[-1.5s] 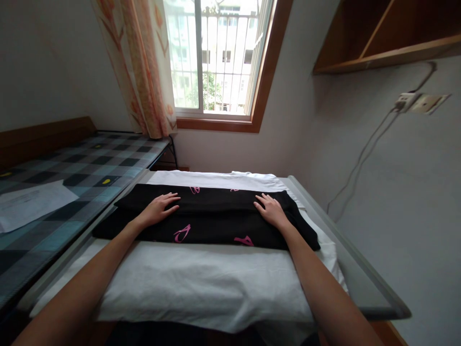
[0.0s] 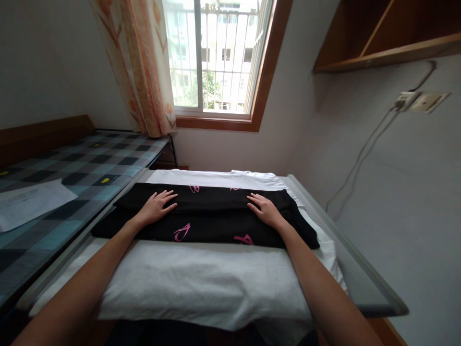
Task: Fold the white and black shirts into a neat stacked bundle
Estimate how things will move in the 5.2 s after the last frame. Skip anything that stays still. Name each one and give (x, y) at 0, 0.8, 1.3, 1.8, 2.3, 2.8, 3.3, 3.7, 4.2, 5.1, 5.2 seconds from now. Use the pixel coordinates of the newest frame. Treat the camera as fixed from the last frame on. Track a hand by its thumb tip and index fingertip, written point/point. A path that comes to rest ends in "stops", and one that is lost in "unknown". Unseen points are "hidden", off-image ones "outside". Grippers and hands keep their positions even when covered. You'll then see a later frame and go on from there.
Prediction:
right hand: (248, 205)/(246, 197) (249, 205)/(246, 197) (248, 205)/(246, 198) (248, 205)/(246, 197) (248, 205)/(246, 198) (243, 205)/(244, 194) (243, 206)/(245, 196) (253, 200)/(256, 194) (253, 201)/(256, 195) (249, 203)/(249, 196) (250, 204)/(249, 197)

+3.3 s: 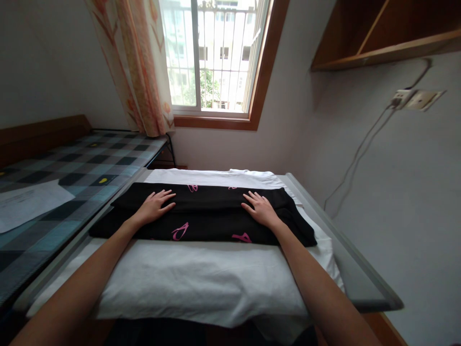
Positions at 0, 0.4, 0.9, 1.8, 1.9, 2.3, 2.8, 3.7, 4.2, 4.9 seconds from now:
right hand: (242, 204)/(243, 195) (251, 199)/(254, 193) (251, 200)/(254, 194) (247, 202)/(247, 195) stops

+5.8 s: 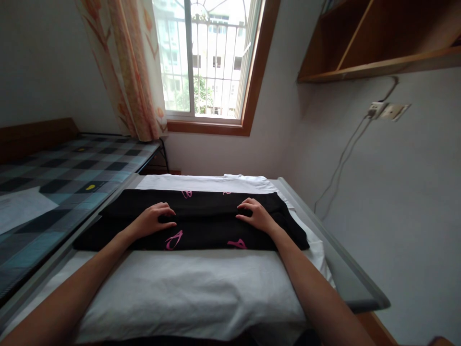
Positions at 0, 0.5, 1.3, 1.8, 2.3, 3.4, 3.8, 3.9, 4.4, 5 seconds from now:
left hand: (176, 223)/(175, 217) (174, 218)/(176, 217) (171, 218)/(175, 217) (170, 219)/(173, 219) (156, 218)/(163, 215) (159, 206)/(158, 201) (162, 209)/(158, 196) (159, 206)/(153, 195) (155, 205)/(153, 195) (128, 203)/(124, 202)
right hand: (238, 214)/(237, 209) (240, 213)/(237, 211) (274, 210)/(281, 215) (275, 213)/(284, 218) (260, 209)/(260, 207) (248, 206)/(249, 209) (244, 206)/(246, 197) (245, 206)/(249, 197) stops

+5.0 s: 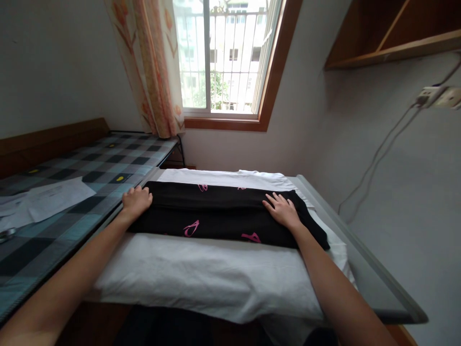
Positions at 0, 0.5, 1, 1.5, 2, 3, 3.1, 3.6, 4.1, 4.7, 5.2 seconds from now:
black shirt with pink print: (218, 212) (218, 212) (218, 212) (218, 212) (219, 212) (234, 214) stops
left hand: (152, 194)/(148, 193) (145, 199)/(137, 199) (147, 199)/(137, 198) (145, 197)/(137, 194) (158, 186)/(154, 186) (215, 197)/(210, 179) (220, 203)/(218, 183) (215, 200)/(210, 191) (211, 201)/(212, 197) stops

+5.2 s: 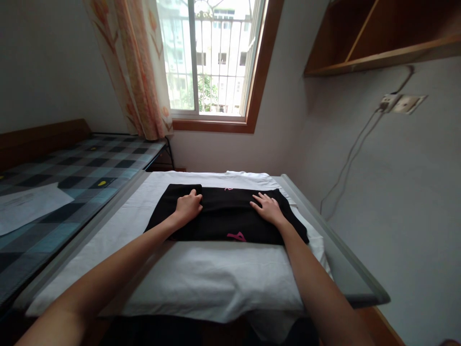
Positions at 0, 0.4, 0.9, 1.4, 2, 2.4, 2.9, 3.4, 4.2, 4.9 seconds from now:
left hand: (198, 204)/(200, 202) (201, 200)/(199, 199) (205, 199)/(203, 190) (214, 217)/(212, 204) (180, 203)/(181, 195) (188, 210)/(187, 196) (196, 217)/(195, 198) (204, 200)/(202, 191) (200, 205)/(198, 199) (204, 203)/(204, 201)

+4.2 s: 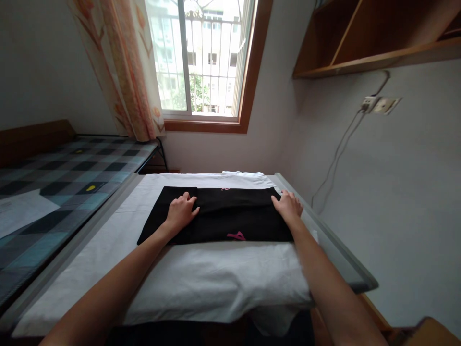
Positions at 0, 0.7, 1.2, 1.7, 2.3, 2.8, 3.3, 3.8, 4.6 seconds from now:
black shirt with pink print: (222, 214) (223, 214) (223, 214) (222, 213) (206, 215) (204, 212) (203, 210) (201, 209) (199, 210)
left hand: (198, 207)/(195, 201) (203, 204)/(201, 203) (204, 208)/(205, 203) (216, 219)/(221, 205) (204, 206)/(211, 201) (212, 237)/(227, 217) (217, 228)/(226, 222) (219, 233)/(222, 232) (222, 231)/(226, 211)
right hand: (273, 196)/(280, 193) (271, 202)/(276, 202) (270, 199)/(272, 197) (263, 189)/(265, 189) (233, 189)/(236, 190) (232, 195)/(237, 196) (221, 187)/(224, 187) (217, 185)/(217, 186) (214, 183)/(213, 184)

